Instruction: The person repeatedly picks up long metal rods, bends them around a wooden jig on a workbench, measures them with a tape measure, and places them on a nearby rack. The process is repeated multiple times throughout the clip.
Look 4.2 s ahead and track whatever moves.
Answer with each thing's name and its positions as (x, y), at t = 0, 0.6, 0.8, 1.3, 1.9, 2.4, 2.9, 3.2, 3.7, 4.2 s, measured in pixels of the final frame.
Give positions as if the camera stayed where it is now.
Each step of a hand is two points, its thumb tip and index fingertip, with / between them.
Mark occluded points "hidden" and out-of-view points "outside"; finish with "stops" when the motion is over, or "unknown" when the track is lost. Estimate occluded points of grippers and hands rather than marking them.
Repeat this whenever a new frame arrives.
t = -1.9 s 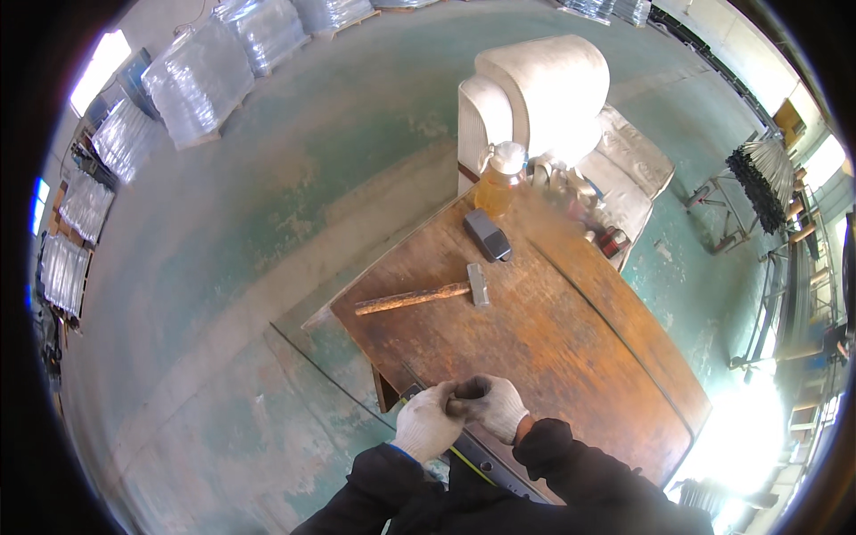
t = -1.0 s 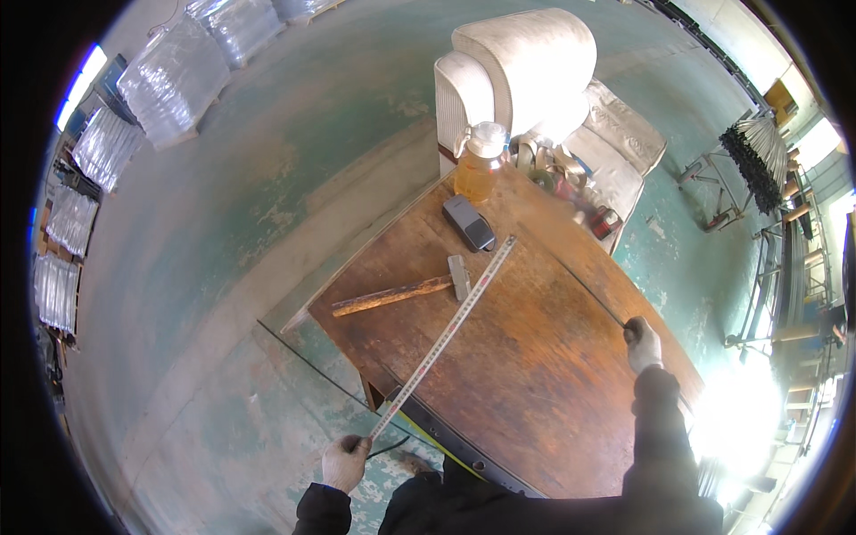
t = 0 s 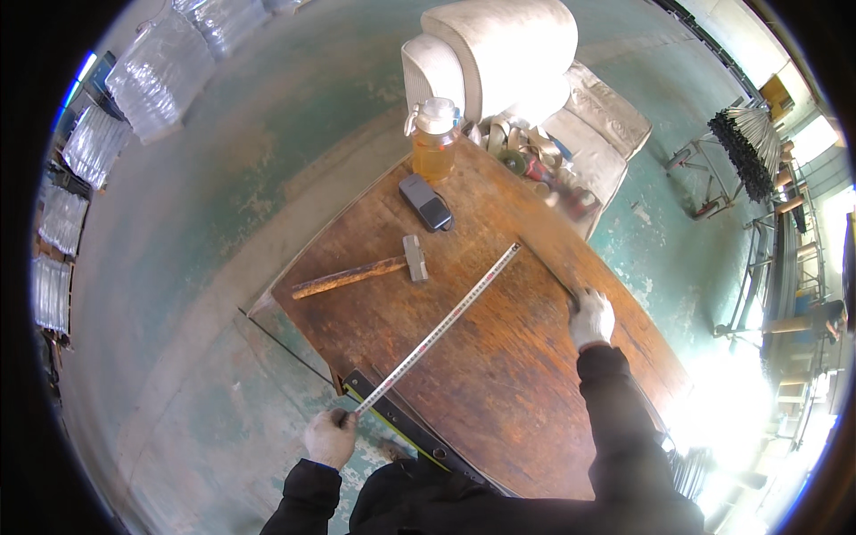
tape measure: (342, 420) (352, 389) (351, 387) (343, 400) (339, 395) (354, 363) (384, 353) (389, 370) (389, 370) hidden
U-shaped bent metal rod: (583, 308) (567, 289) (566, 283) (572, 283) (574, 281) (594, 307) (713, 453) outside outside outside
left hand: (352, 414)/(347, 418) (358, 391)/(350, 396) (358, 390)/(350, 393) (350, 400)/(343, 404) (346, 392)/(339, 398) (365, 358)/(354, 363) (413, 355)/(397, 332) (493, 475)/(506, 451) outside outside
right hand: (575, 303)/(577, 292) (567, 285)/(564, 284) (568, 284)/(566, 283) (574, 282)/(572, 279) (576, 282)/(574, 279) (595, 311)/(599, 309) (711, 464)/(715, 444) unknown

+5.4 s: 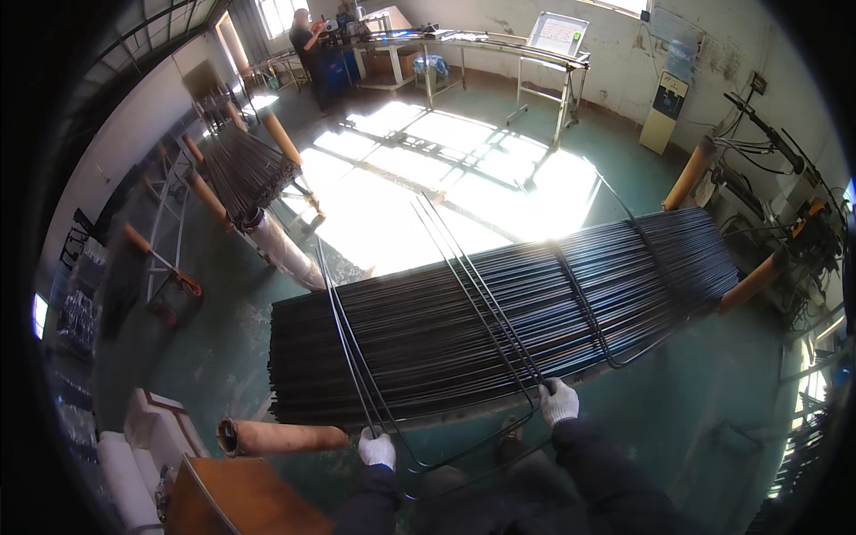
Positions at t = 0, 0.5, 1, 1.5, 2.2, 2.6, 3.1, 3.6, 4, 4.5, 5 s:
U-shaped bent metal rod: (475, 451) (472, 449) (483, 440) (606, 375) (636, 355) (643, 357) (734, 380) (799, 377) (801, 349) (843, 318) hidden
pair of U-shaped metal rods: (475, 439) (472, 448) (483, 439) (603, 378) (634, 356) (643, 357) (735, 380) (798, 378) (797, 351) (839, 321) (845, 330)
bunch of U-shaped metal rods: (653, 342) (653, 342) (653, 342) (653, 342) (646, 349) (652, 351) (747, 375) (805, 374) (803, 348) (841, 319) hidden
left hand: (383, 433)/(380, 430) (395, 432)/(384, 434) (399, 436)/(395, 436) (529, 364)/(525, 361) (566, 345)/(549, 346) (560, 346)/(551, 351) (665, 310)/(660, 302) (815, 263)/(818, 267) (849, 293)/(847, 302) (848, 296)/(848, 298) unknown
right hand: (541, 387)/(545, 386) (517, 390)/(532, 370) (539, 381)/(538, 371) (661, 315)/(659, 307) (674, 300)/(675, 297) (683, 301)/(679, 293) (767, 341)/(768, 327) (786, 375)/(787, 370) (753, 392)/(754, 386) (830, 356)/(824, 360) (844, 321)/(846, 321)

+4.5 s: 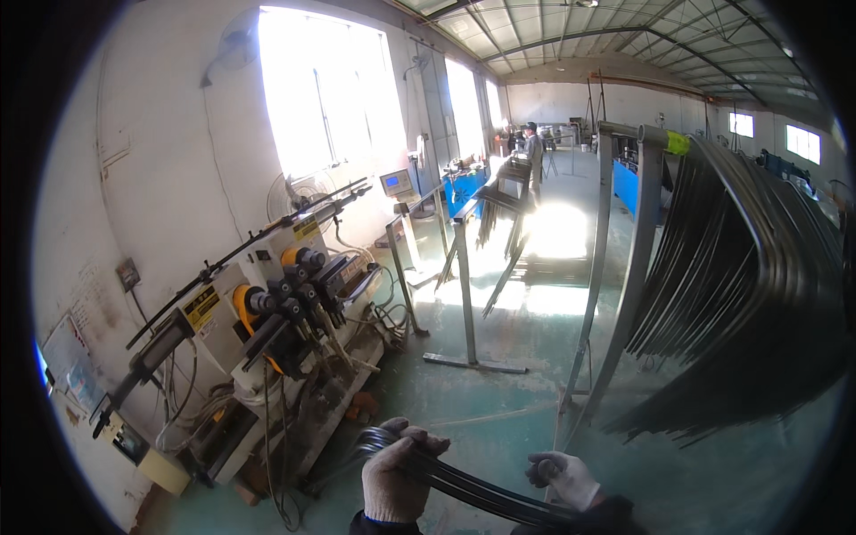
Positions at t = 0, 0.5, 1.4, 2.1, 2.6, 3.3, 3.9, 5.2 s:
U-shaped bent metal rod: (468, 488) (455, 326) (482, 206) hidden hidden hidden hidden hidden
pair of U-shaped metal rods: (468, 488) (455, 326) (482, 206) hidden hidden hidden hidden hidden
bunch of U-shaped metal rods: (468, 488) (456, 323) (485, 212) hidden hidden hidden hidden hidden
left hand: (403, 440)/(404, 420) (428, 319)/(427, 310) (426, 285)/(426, 287) (435, 344)/(434, 353) (464, 361)/(462, 369) (473, 384)/(467, 389) (494, 464)/(486, 475) unknown
right hand: (533, 470)/(526, 465) (435, 335)/(435, 322) (482, 207)/(482, 207) (454, 214)/(453, 212) (430, 234)/(426, 238) (452, 363)/(454, 370) (463, 465)/(468, 474) unknown

